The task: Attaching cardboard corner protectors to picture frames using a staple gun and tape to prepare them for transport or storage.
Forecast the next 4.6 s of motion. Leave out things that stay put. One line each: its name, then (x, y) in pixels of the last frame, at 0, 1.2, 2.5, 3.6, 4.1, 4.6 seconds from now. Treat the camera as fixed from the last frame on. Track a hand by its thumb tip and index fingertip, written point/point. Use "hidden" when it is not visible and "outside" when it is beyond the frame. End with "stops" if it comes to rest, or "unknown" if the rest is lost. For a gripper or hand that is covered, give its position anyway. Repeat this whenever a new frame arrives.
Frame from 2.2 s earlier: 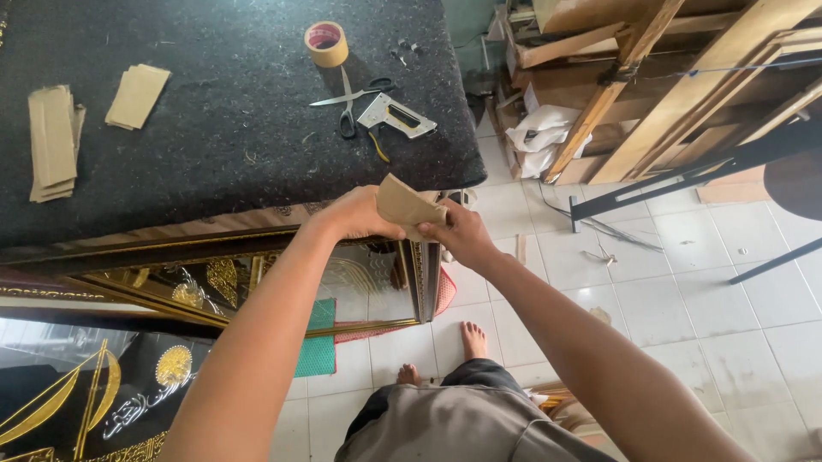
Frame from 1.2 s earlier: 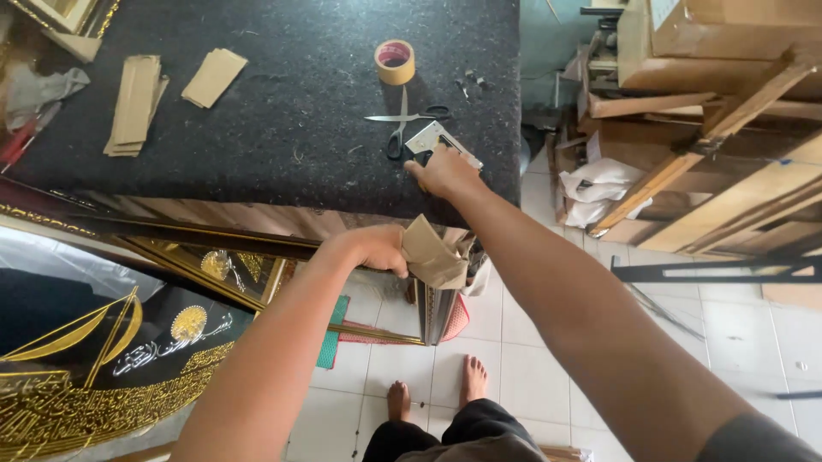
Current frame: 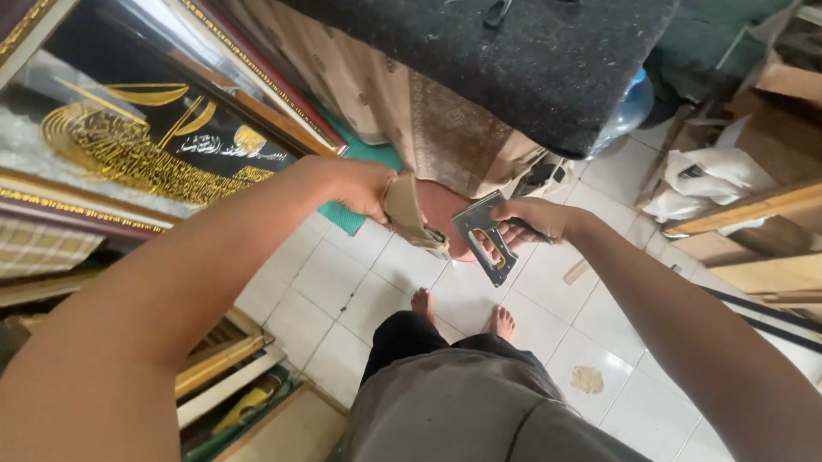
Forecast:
silver staple gun with yellow handle: (485, 237) (436, 295) (437, 264) (577, 33) stops
brown cardboard corner protector: (408, 212) (361, 297) (368, 294) (467, 128) (483, 96) (497, 102)
dark and gold glazed picture frame: (289, 160) (301, 228) (307, 222) (338, 108) (334, 85) (340, 98)
left hand: (389, 232)/(385, 217) (345, 298)/(384, 296) (351, 295)/(383, 295) (442, 146)/(441, 127) (457, 111)/(480, 86) (493, 61)/(467, 83)
right hand: (490, 214)/(483, 234) (451, 285)/(443, 284) (426, 226)/(439, 263) (556, 70)/(565, 29) (532, 104)/(508, 92) (545, 113)/(521, 120)

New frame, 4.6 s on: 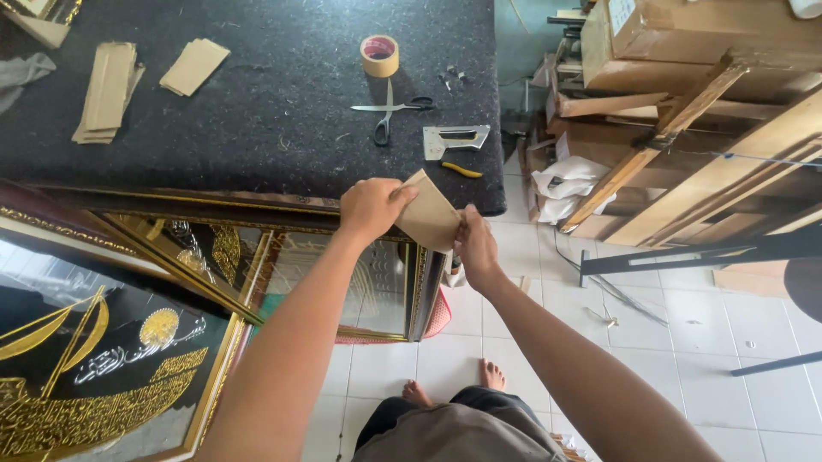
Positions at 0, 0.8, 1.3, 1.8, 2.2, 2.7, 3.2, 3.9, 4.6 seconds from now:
silver staple gun with yellow handle: (455, 144) (455, 144) (455, 144) (444, 149) (417, 309) (433, 450) (429, 395) (383, 414) (406, 308)
brown cardboard corner protector: (428, 213) (422, 256) (432, 292) (438, 386) (434, 449) outside outside (410, 461) (420, 364)
dark and gold glazed picture frame: (289, 267) (291, 277) (272, 294) (234, 359) (275, 383) (263, 405) (265, 408) (248, 396) (214, 345)
left hand: (414, 187)/(398, 209) (410, 233)/(391, 215) (445, 294)/(410, 278) (401, 390)/(401, 388) (407, 442)/(394, 441) outside outside (406, 448)/outside (395, 364)/(374, 353)
right hand: (468, 206)/(449, 217) (424, 257)/(430, 246) (423, 294)/(429, 286) (454, 195)/(455, 148) (457, 329)/(436, 316) outside/(422, 461) (425, 384)/(421, 392) (361, 424)/(379, 420) (419, 312)/(404, 310)

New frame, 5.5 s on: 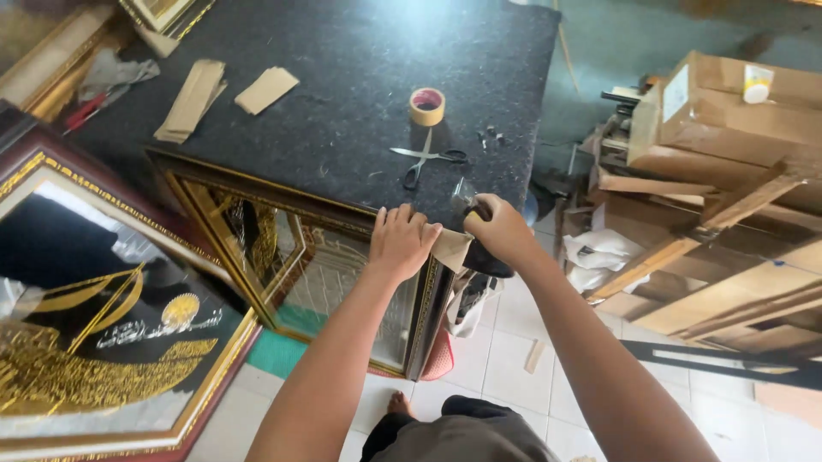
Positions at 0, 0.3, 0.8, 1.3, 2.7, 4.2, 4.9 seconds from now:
silver staple gun with yellow handle: (467, 201) (470, 201) (449, 155) (464, 143) (442, 119) (436, 127) (443, 123)
dark and gold glazed picture frame: (327, 269) (312, 269) (311, 252) stops
left hand: (438, 224)/(423, 225) (432, 199)/(427, 207) (440, 184)/(434, 166) (456, 167)/(451, 153) (440, 151)/(433, 141) (430, 163)/(424, 147) (440, 148)/(435, 138)
right hand: (462, 219)/(470, 198) (453, 237)/(467, 192) (492, 127)/(498, 130) (507, 105)/(503, 114) (446, 134)/(452, 126) (427, 156)/(428, 146) (448, 144)/(448, 141)

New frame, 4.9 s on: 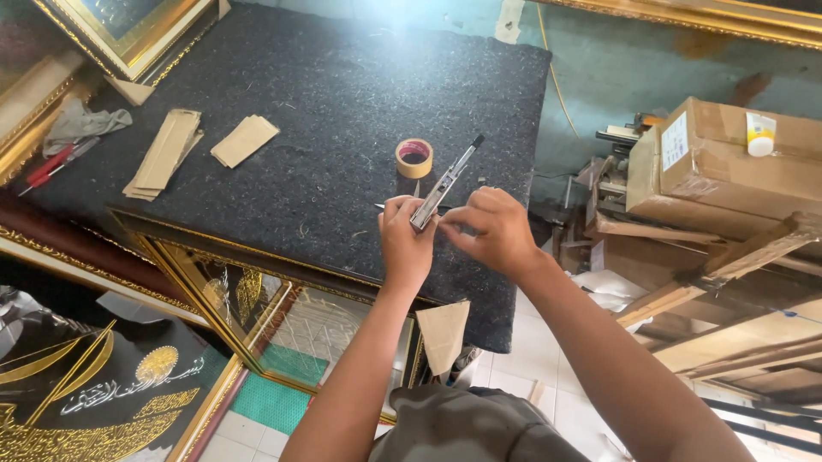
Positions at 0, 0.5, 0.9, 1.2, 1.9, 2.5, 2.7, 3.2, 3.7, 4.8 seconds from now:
silver staple gun with yellow handle: (438, 194) (440, 196) (435, 202) (432, 204) (447, 209) (433, 200) (438, 199) (445, 195) (450, 194) (438, 200)
left hand: (435, 221)/(429, 211) (436, 222)/(432, 213) (429, 224)/(423, 213) (434, 223)/(428, 215) (446, 230)/(437, 220) (443, 212)/(432, 213) (450, 206)/(438, 206) (452, 209)/(443, 208) (456, 208)/(447, 206) (441, 212)/(428, 212)
right hand: (443, 223)/(444, 220) (462, 203)/(457, 195) (452, 207)/(442, 203) (473, 191)/(443, 167) (462, 204)/(458, 198) (453, 210)/(452, 180) (449, 215)/(447, 184) (454, 206)/(454, 202) (461, 202)/(463, 201) (451, 231)/(446, 209)

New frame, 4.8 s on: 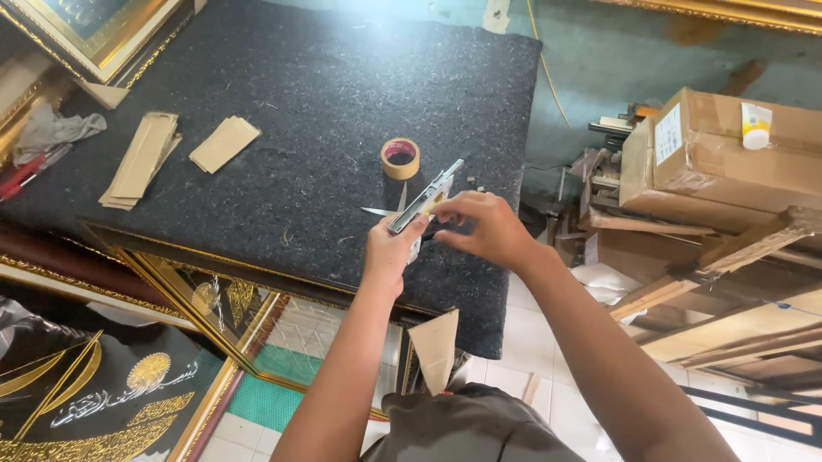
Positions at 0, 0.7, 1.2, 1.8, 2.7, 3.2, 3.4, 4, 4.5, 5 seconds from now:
silver staple gun with yellow handle: (424, 204) (421, 219) (416, 219) (418, 209) (432, 225) (419, 232) (459, 231) (458, 363) outside outside
brown cardboard corner protector: (434, 346) (434, 346) (434, 346) (434, 346) (434, 346) (434, 346) (434, 346) outside outside outside
dark and gold glazed picture frame: (276, 323) (276, 323) (276, 323) (276, 323) (276, 323) (276, 323) (272, 339) (256, 403) outside outside
left hand: (428, 217)/(414, 215) (427, 235)/(419, 226) (420, 232)/(411, 224) (422, 228)/(415, 223) (431, 239)/(430, 237) (410, 215)/(421, 223) (403, 329)/(406, 304) (381, 400)/(379, 380) outside outside
right hand: (437, 237)/(432, 214) (437, 207)/(432, 200) (434, 215)/(430, 211) (502, 112)/(471, 114) (464, 165)/(456, 186) (421, 266)/(421, 219) (448, 250)/(454, 235) (453, 363)/(451, 361) outside outside

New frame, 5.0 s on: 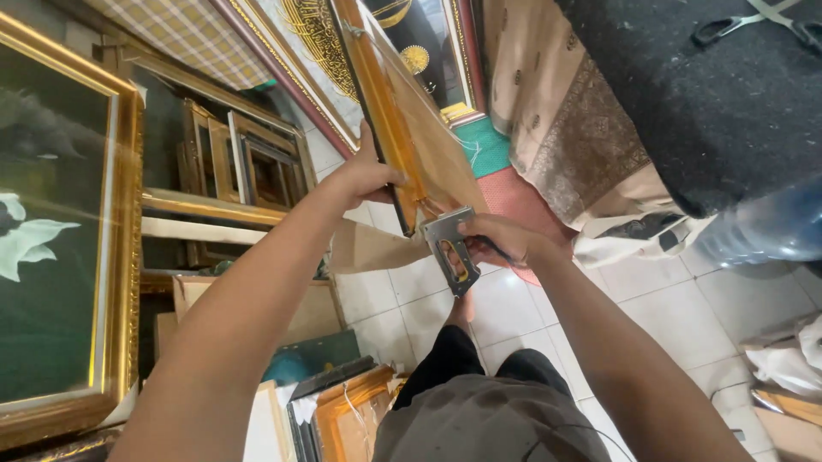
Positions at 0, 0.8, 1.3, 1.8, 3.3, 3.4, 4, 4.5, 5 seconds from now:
silver staple gun with yellow handle: (452, 249) (525, 230) (666, 118) (770, 131) (770, 131) (770, 131) (770, 131) (770, 131) (739, 98)
brown cardboard corner protector: (372, 246) (389, 252) (439, 222) (560, 170) (572, 134) (567, 136) (517, 129) (465, 148) (416, 174)
dark and gold glazed picture frame: (408, 128) (428, 141) (435, 79) (502, 61) (456, 54) (457, 52) (455, 53) (434, 76) (423, 117)
left hand: (407, 187)/(362, 124) (413, 187)/(368, 125) (469, 147)/(420, 82) (592, 82)/(545, 40) (593, 94)/(575, 107) (587, 99)/(567, 110) (536, 142)/(504, 137) (473, 169)/(458, 175) (423, 195)/(419, 188)
right hand: (447, 228)/(450, 236) (515, 206)/(512, 232) (636, 158)/(679, 122) (668, 127)/(666, 118) (570, 145)/(613, 126) (573, 145)/(597, 137) (529, 170)/(546, 177) (673, 147)/(719, 97) (718, 120)/(776, 124)

